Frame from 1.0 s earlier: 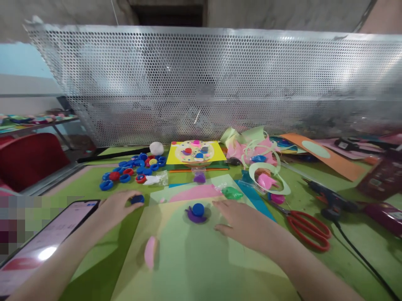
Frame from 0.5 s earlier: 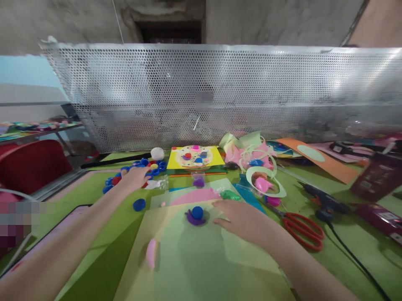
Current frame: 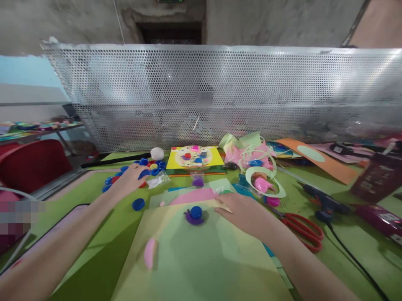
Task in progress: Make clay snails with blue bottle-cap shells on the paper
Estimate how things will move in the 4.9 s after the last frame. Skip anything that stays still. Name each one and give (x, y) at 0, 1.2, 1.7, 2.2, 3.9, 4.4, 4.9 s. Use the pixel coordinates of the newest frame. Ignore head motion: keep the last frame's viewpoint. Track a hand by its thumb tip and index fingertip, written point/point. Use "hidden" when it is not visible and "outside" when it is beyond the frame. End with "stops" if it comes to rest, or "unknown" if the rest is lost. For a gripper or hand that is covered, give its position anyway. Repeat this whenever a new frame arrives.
blue bottle cap: hidden (176, 205) (177, 202) (168, 200) (167, 207) (162, 201) (168, 207)
dark blue hot glue gun: (327, 201) hidden (303, 175) (228, 173) hidden hidden hidden
left hand: (151, 174)/(151, 168) (180, 208)/(179, 205) (180, 208)/(179, 205) (168, 206)/(169, 200) (163, 209)/(166, 199) (159, 200)/(162, 201) (165, 208)/(165, 200)

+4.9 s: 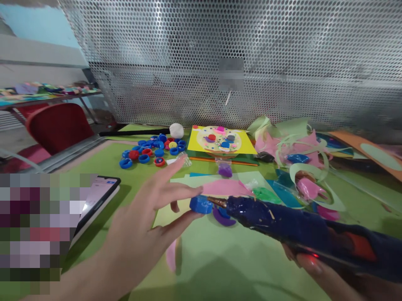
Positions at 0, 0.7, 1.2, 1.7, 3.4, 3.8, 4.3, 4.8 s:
blue bottle cap: (202, 205) (201, 204) (198, 199) (191, 198) (206, 202) (224, 226) (233, 231) (228, 254)
dark blue hot glue gun: hidden hidden hidden (300, 222) outside stops
long pink clay roll: (171, 255) (171, 255) (171, 255) (171, 255) (171, 255) (171, 255) (172, 252) (200, 224)
left hand: (199, 208)/(196, 194) (198, 206)/(196, 190) (193, 199)/(192, 187) (190, 192)/(161, 152) (205, 200)/(185, 161) (222, 229)/(204, 180) (181, 234)/(161, 263) (204, 225)/(194, 237)

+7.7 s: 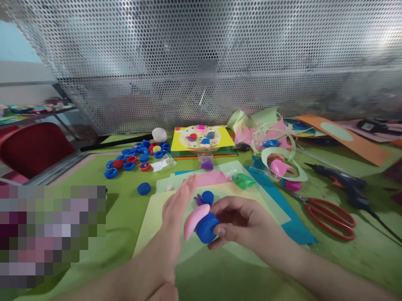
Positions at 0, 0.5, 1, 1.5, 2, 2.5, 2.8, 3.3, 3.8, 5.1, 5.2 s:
blue bottle cap: (207, 228) (209, 227) (210, 228) (209, 237) (210, 235) (210, 233) (210, 232) (211, 229) (212, 225) (210, 222) (210, 221)
long pink clay roll: (194, 219) (197, 220) (196, 225) (195, 237) (196, 234) (197, 231) (197, 231) (197, 228) (199, 223) (197, 214) (198, 213)
right hand: (211, 233)/(213, 218) (212, 239)/(214, 216) (212, 237)/(209, 217) (210, 249)/(209, 224) (212, 248)/(212, 223) (211, 241)/(212, 221) (211, 242)/(211, 221) (212, 238)/(212, 218) (213, 235)/(213, 215) stops

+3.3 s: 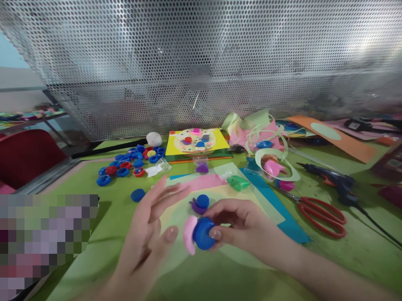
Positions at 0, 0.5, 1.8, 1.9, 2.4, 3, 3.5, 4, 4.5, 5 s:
blue bottle cap: (205, 233) (205, 230) (203, 227) (203, 226) (203, 232) (203, 238) (205, 249) (203, 255) stops
long pink clay roll: (189, 234) (190, 229) (190, 219) (190, 219) (191, 240) (188, 245) (196, 264) stops
small pink clay bit: (164, 193) (164, 193) (164, 193) (164, 193) (164, 193) (164, 193) (162, 194) (198, 223) (195, 239) (197, 230)
left hand: (173, 219)/(166, 176) (182, 218)/(187, 204) (178, 222)/(178, 245) (176, 226)/(174, 250) (189, 231)/(181, 254) (186, 217)/(179, 249) (164, 193)/(167, 182) (194, 231)/(200, 222) (195, 238)/(200, 213) (191, 235)/(187, 214)
right hand: (204, 243)/(205, 222) (205, 240)/(206, 219) (203, 240)/(212, 219) (203, 239)/(210, 219) (202, 232)/(196, 220) (200, 238)/(198, 229) (208, 236)/(203, 232) (202, 225)/(198, 228) (200, 236)/(201, 241) (198, 227)/(201, 238)

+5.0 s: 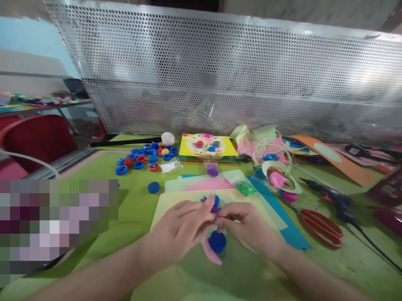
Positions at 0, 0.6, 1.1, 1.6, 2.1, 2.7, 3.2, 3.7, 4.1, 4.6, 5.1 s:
small pink clay bit: (217, 219) (205, 199) (209, 202) (208, 203) (218, 229) (226, 232) (232, 234) (229, 231) (229, 238) (221, 224) (205, 197)
left hand: (210, 224)/(217, 201) (198, 200)/(195, 164) (205, 207)/(209, 208) (205, 205)/(210, 209) (222, 230)/(239, 229) (225, 259)/(247, 232) (221, 243)/(238, 230) (225, 241)/(228, 235) (231, 255)/(237, 252) (221, 225)/(217, 228) (208, 194)/(209, 193)
right hand: (215, 219)/(216, 230) (224, 199)/(217, 199) (224, 204)/(231, 210) (236, 199)/(223, 185) (217, 228)/(213, 190) (224, 231)/(215, 190) (223, 229)/(225, 185) (220, 230)/(225, 183) (215, 244)/(216, 189) (214, 241)/(218, 189) (222, 227)/(214, 203)

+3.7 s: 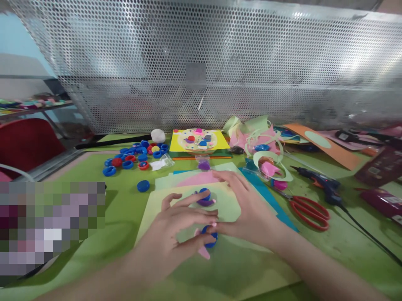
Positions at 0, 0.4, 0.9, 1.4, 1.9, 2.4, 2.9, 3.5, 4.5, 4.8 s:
small pink clay bit: (214, 224) (214, 231) (205, 219) (189, 193) (185, 199) (195, 215) (209, 212) hidden hidden hidden
left hand: (212, 235)/(216, 228) (218, 248)/(224, 244) (207, 219)/(203, 223) (192, 189)/(196, 188) (192, 192)/(185, 205) (199, 211)/(195, 220) (199, 225)/(217, 210) (200, 231)/(219, 205) (198, 230)/(210, 195) (200, 238)/(216, 201)
right hand: (208, 224)/(211, 176) (203, 238)/(204, 184) (203, 235)/(205, 184) (210, 221)/(202, 198) (212, 216)/(205, 192) (193, 221)/(188, 207) (202, 214)/(205, 212) (198, 232)/(210, 225) (201, 222)/(209, 223) (198, 230)/(210, 225)

